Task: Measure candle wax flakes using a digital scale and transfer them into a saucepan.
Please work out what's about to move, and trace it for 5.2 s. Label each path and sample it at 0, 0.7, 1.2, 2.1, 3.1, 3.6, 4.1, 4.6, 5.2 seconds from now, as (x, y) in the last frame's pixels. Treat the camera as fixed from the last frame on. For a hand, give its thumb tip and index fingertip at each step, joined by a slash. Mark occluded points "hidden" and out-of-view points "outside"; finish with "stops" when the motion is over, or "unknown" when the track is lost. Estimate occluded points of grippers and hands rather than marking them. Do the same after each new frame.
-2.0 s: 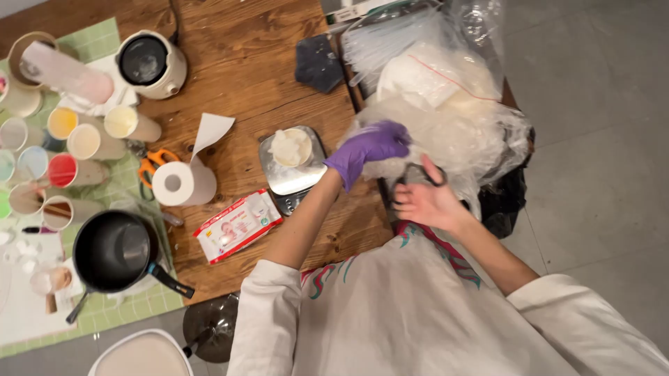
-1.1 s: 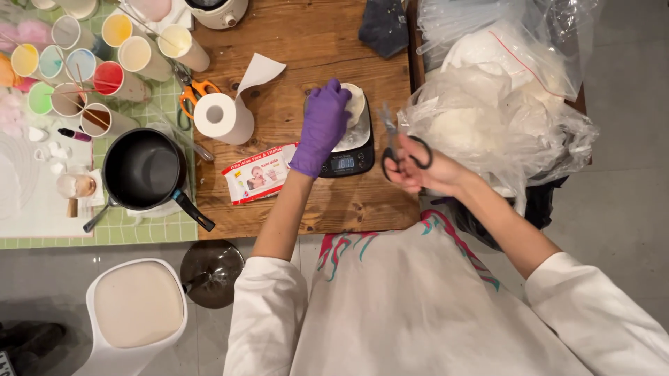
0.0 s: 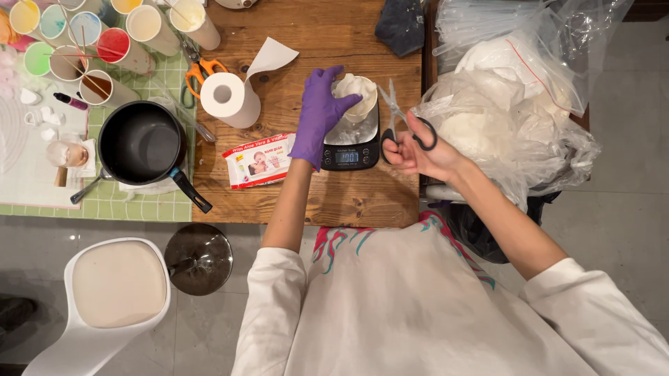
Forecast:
black-handled scissors: (402, 123) (507, 105) (479, 104) (529, 159) (487, 147) (537, 126) (609, 135) (634, 153) (540, 161)
clear plastic carrier bag of white wax: (497, 136) (497, 136) (497, 136) (497, 136) (497, 136) (469, 142) (480, 145) (488, 140) (475, 147)
left hand: (358, 99)/(342, 68) (286, 65)/(286, 53) (255, 78)/(260, 71) (320, 35)/(333, 32) (423, 110)/(435, 97) (432, 123)/(440, 118) (444, 95)/(475, 60) (462, 139)/(469, 125) (443, 126)/(449, 126)
right hand: (413, 112)/(397, 151) (545, 97)/(497, 139) (509, 95)/(471, 139) (500, 169)/(513, 164) (468, 165)/(476, 160) (517, 144)/(547, 133) (591, 129)/(613, 127) (601, 148)/(628, 151) (518, 169)/(530, 154)

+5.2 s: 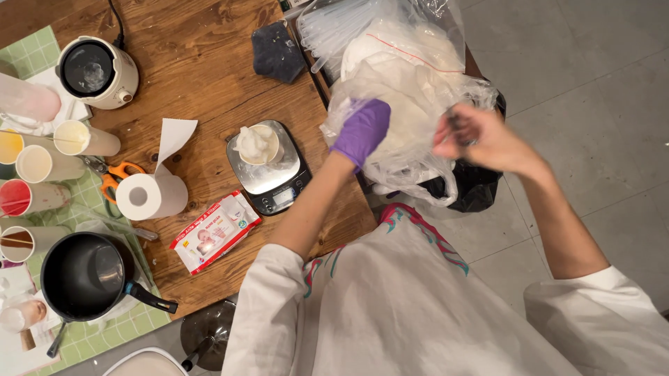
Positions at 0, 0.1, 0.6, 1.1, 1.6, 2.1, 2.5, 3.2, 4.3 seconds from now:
black-handled scissors: (456, 129) (419, 136) (422, 148) (404, 140) (400, 130) (409, 121) (416, 113) (415, 105) (417, 101)
clear plastic carrier bag of white wax: (406, 131) (401, 134) (398, 129) (395, 135) (400, 143) (398, 139) (404, 138) (419, 133) (414, 134)
left hand: (370, 124)/(376, 121) (369, 112)/(385, 97) (361, 113)/(368, 102) (357, 119)/(361, 115) (385, 103)/(413, 71) (374, 107)/(377, 106) (376, 110)/(377, 108) (372, 117)/(376, 108) (369, 120)/(376, 108)
right hand: (441, 145)/(445, 127) (424, 163)/(426, 148) (438, 160)/(434, 145) (414, 152)/(427, 145) (396, 143)/(426, 139) (412, 146)/(435, 114) (426, 136)/(438, 104) (438, 117)/(422, 92) (436, 94)/(436, 87)

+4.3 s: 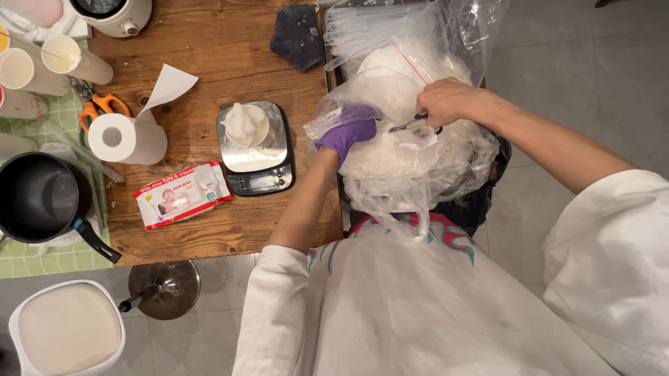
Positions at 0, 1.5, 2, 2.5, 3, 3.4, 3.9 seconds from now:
black-handled scissors: (415, 123) (424, 128) (435, 138) (452, 136) (434, 123) (374, 139) (378, 135)
small white wax piece: hidden hidden hidden hidden (364, 170) (244, 114) (254, 125)
left hand: (365, 126)/(377, 116) (375, 132)/(376, 122) (372, 124)/(371, 116) (376, 114)/(377, 108) (363, 181)/(358, 170) (243, 121)/(236, 116) (260, 132)/(252, 113)
right hand: (435, 122)/(438, 115) (439, 145)/(448, 119) (443, 165)/(458, 133) (457, 169)/(470, 142) (436, 155)/(437, 139) (380, 171)/(388, 147) (381, 166)/(389, 145)

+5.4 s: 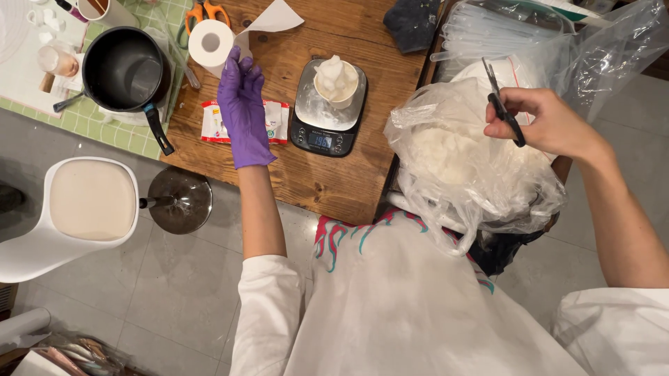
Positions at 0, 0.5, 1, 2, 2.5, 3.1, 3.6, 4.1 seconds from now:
black-handled scissors: (501, 106) (498, 114) (475, 155) (455, 138) (458, 143) (459, 139) (458, 138) (479, 142)
clear plastic carrier bag of white wax: (468, 165) (468, 165) (468, 165) (461, 168) (459, 171) (458, 168) (457, 166) (452, 166)
left hand: (227, 65)/(234, 50) (278, 64)/(290, 65) (426, 147)/(440, 139) (414, 133)/(423, 117) (409, 135)/(419, 111) (410, 130)/(418, 113) (424, 141)/(422, 120) (407, 131)/(419, 116)
right hand: (487, 133)/(491, 124) (483, 138)/(489, 130) (468, 175)/(503, 169) (453, 167)/(481, 138) (457, 171)/(486, 142) (452, 162)/(487, 138) (451, 165)/(488, 141) (477, 171)/(507, 143)

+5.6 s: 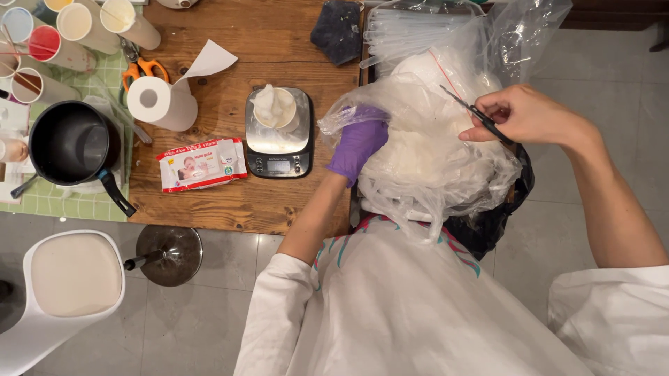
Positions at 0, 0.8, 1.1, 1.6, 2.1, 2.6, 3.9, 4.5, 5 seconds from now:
black-handled scissors: (478, 116) (467, 115) (497, 110) (413, 192) (332, 196) (374, 204) (468, 196) (469, 211) (467, 208)
clear plastic carrier bag of white wax: (420, 157) (419, 155) (433, 154) (388, 176) (388, 176) (388, 176) (397, 154) stops
left hand: (382, 122)/(383, 119) (381, 124)/(379, 121) (409, 136)/(406, 119) (222, 162)/(237, 153) (295, 188)/(305, 175) (347, 181)/(351, 177) (377, 146)/(366, 117) (367, 152)/(360, 127) (382, 122)/(370, 128)
right hand: (464, 139)/(494, 134) (454, 140)/(488, 132) (470, 132)/(483, 104) (415, 199)/(403, 194) (326, 214)/(344, 196) (359, 223)/(383, 203) (451, 213)/(484, 196) (450, 226)/(484, 212) (450, 225)/(482, 210)

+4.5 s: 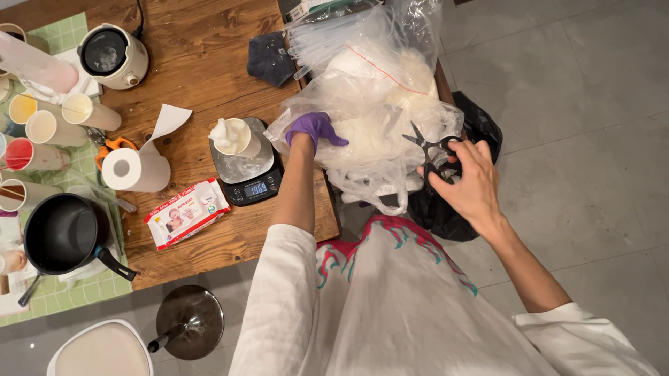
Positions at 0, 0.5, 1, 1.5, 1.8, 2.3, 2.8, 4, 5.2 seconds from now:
black-handled scissors: (434, 151) (431, 149) (430, 150) (447, 143) (403, 182) (378, 199) (334, 208) (323, 201) (332, 207)
clear plastic carrier bag of white wax: (366, 138) (368, 137) (371, 139) (373, 135) (375, 132) stops
small white wax piece: hidden hidden hidden hidden hidden hidden hidden (212, 118) (321, 141)
left hand: (340, 146)/(329, 128) (344, 113)/(334, 121) (354, 123)/(353, 124) (337, 119)/(339, 118) (333, 122)/(336, 115) (323, 128)/(334, 121) (205, 145)/(209, 142) (216, 123)/(213, 119) (331, 148)/(326, 140)
right hand: (423, 171)/(447, 147) (422, 170)/(445, 146) (421, 169)/(441, 146) (435, 162)/(453, 142) (400, 198)/(402, 188) (374, 207)/(379, 209) (332, 218)/(338, 222) (323, 213)/(326, 217) (326, 210)/(331, 216)

